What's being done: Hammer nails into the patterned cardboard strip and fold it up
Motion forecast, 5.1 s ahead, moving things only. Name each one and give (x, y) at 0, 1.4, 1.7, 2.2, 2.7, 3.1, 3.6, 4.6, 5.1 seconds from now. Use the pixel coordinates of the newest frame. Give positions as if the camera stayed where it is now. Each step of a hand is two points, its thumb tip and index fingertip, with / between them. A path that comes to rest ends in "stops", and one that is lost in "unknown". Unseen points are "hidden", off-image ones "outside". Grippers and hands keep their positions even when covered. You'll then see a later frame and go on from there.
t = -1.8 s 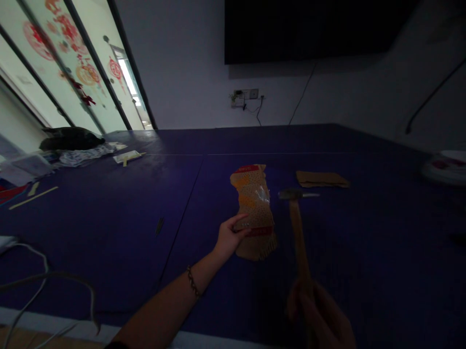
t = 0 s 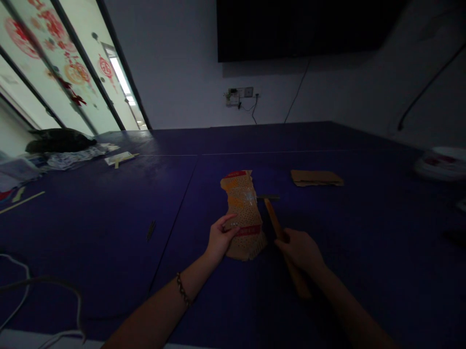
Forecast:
left hand: (240, 229)/(236, 216) (241, 230)/(238, 218) (239, 225)/(235, 213) (241, 226)/(239, 216) (236, 226)/(232, 209) (158, 223)/(156, 219) (150, 229)/(146, 234) (156, 229)/(152, 237) (155, 224)/(149, 225)
right hand: (276, 239)/(282, 244) (185, 240)/(177, 244) (167, 235)/(151, 224) (200, 219)/(194, 207) (257, 217)/(252, 217) stops

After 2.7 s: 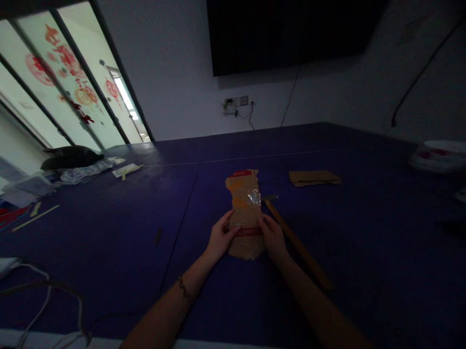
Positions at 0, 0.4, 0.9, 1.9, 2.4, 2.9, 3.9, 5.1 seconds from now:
small metal nail: hidden hidden hidden hidden (174, 253) (177, 252) (180, 240) (178, 237)
left hand: (239, 227)/(235, 210) (165, 228)/(163, 224) (159, 234)/(155, 239) (163, 234)/(161, 241) (163, 229)/(157, 230) (179, 254)/(177, 260) (173, 245)/(175, 245) (170, 238)/(169, 243)

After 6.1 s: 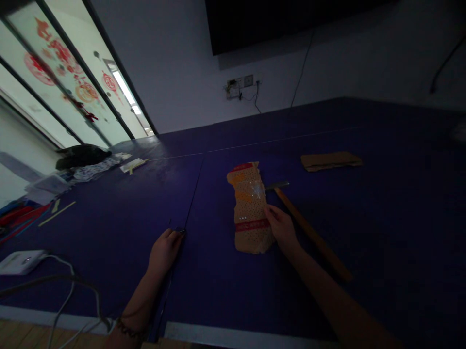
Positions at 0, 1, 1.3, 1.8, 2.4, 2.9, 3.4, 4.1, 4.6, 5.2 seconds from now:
patterned cardboard strip: (250, 206) (250, 205) (250, 206) (250, 207) (250, 206) (249, 206) (250, 206) (249, 206) (246, 215) (245, 213)
small metal nail: hidden hidden hidden hidden hidden hidden hidden (166, 222) (220, 207) (235, 213)
left hand: (183, 237)/(183, 240) (179, 233)/(178, 238) (180, 230)/(178, 236) (181, 229)/(179, 233) (181, 231)/(180, 234) (179, 236)/(179, 239) (167, 227)/(167, 229) (162, 222)/(164, 218) (216, 205)/(226, 212) (232, 215)/(239, 216)

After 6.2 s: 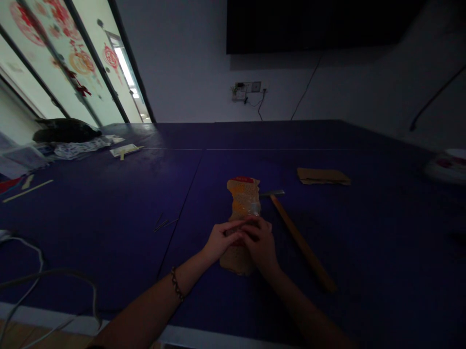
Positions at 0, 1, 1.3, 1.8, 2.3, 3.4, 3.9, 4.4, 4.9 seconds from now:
patterned cardboard strip: (243, 221) (244, 209) (245, 209) (244, 209) (242, 210) (240, 210) (241, 210) (242, 210) (237, 207)
left hand: (245, 235)/(246, 224) (244, 235)/(241, 217) (244, 236)/(242, 217) (244, 235)/(242, 217) (242, 234)/(244, 223) (239, 230)/(240, 227) (240, 231)/(240, 221) (240, 232)/(241, 223) (236, 226)/(237, 224)
right hand: (241, 230)/(239, 230) (244, 228)/(240, 227) (244, 229)/(239, 227) (246, 228)/(241, 226) (246, 230)/(239, 226) (243, 230)/(238, 228) (244, 230)/(239, 227) (244, 230)/(239, 228) (248, 225)/(246, 216)

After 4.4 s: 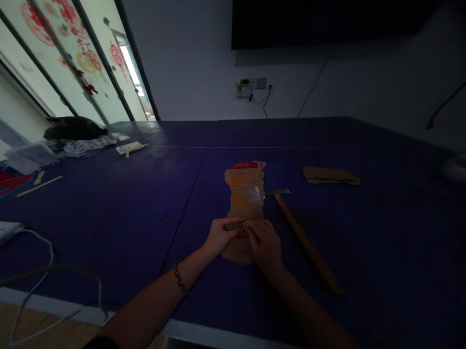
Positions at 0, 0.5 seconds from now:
right hand: (247, 228)/(242, 226) (251, 224)/(250, 214)

